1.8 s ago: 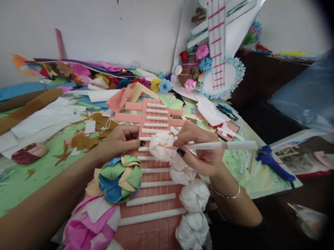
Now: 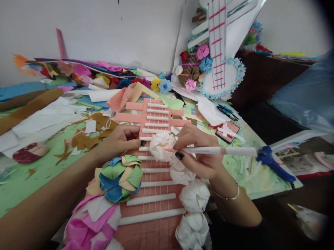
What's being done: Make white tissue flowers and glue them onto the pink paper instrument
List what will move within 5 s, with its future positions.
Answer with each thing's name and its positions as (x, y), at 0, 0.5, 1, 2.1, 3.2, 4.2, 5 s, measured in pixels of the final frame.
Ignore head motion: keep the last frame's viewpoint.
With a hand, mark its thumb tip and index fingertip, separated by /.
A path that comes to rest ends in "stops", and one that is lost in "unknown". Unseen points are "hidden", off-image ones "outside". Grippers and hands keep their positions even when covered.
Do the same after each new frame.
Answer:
white marker with peach tip: (212, 150) (207, 147) (211, 145) (216, 142) (221, 142) (211, 147) (215, 143)
right hand: (178, 154)/(175, 156) (178, 153)/(177, 155) (180, 151)/(178, 152) (182, 146)/(181, 149) (186, 146)/(185, 149) (181, 152)/(179, 156) (182, 150)/(180, 152)

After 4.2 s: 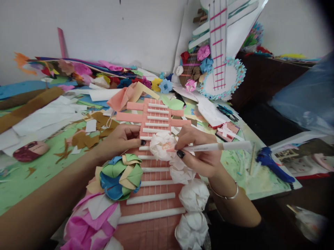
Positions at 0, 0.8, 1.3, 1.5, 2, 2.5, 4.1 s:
right hand: (180, 152)/(179, 155) (182, 150)/(180, 152) (182, 147)/(181, 149) (179, 144)/(177, 145) (178, 147)/(175, 147) (178, 147)/(175, 148) (179, 144)/(177, 146)

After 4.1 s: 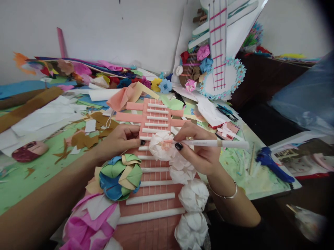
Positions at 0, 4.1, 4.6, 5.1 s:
pink paper guitar with flowers: (152, 194) hidden (146, 173) (145, 173)
white marker with peach tip: (209, 143) (195, 131) (201, 126) (194, 129)
right hand: (178, 144)/(176, 146) (181, 132)/(179, 130) (187, 126)/(186, 123) (180, 129)/(178, 126)

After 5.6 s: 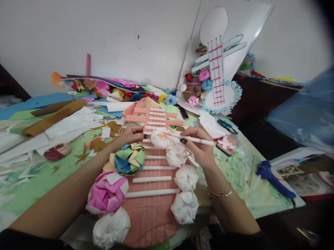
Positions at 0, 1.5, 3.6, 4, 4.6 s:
white marker with peach tip: (194, 140) (197, 139) (199, 139) (204, 139) (200, 142)
right hand: (184, 139)/(183, 136) (185, 138)/(184, 136) (187, 139)/(186, 136) (192, 139)/(190, 137) (189, 143)/(187, 141)

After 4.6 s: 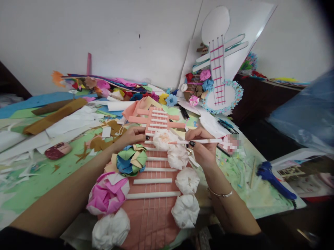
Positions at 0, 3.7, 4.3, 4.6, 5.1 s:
pink paper guitar with flowers: (153, 178) (97, 182) (155, 161) (151, 160) (151, 160)
white marker with peach tip: (201, 142) (152, 140) (194, 139) (195, 137) (193, 139)
left hand: (149, 138)/(153, 135) (94, 140)/(102, 137) (147, 137)/(147, 139) (136, 132)/(135, 134) (139, 132)/(141, 127)
right hand: (190, 143)/(188, 141) (155, 143)/(149, 139) (192, 140)/(189, 138) (190, 135)/(188, 133) (187, 135)/(185, 134)

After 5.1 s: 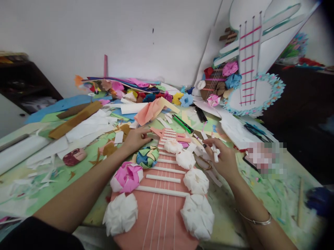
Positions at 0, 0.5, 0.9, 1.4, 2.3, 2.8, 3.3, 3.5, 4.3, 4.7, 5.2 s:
white marker with peach tip: (214, 152) (215, 152) (215, 147) (205, 166) (222, 194) (232, 142) (211, 145) hidden hidden hidden hidden
white marker with purple tip: hidden hidden hidden hidden hidden hidden hidden (200, 140) (211, 146) (217, 155) (277, 150)
peach marker cap: hidden hidden (150, 131) (161, 149) (184, 173) hidden hidden hidden hidden hidden hidden
left hand: (151, 138)/(153, 132) (147, 135)/(147, 134) (149, 131)/(149, 131) (161, 148)/(163, 147) (174, 168)/(187, 169) (185, 128)/(190, 121) (178, 121)/(179, 121) (175, 122)/(177, 122) (181, 141)/(176, 146) (180, 148)/(170, 152) unknown
right hand: (206, 146)/(204, 144) (207, 146)/(204, 144) (220, 141)/(205, 140) (199, 169)/(191, 159) (208, 193)/(202, 186) (223, 144)/(216, 139) (208, 143)/(208, 143) (204, 141)/(206, 144) (210, 135)/(198, 148) (216, 145)/(198, 160) (289, 139)/(267, 146)

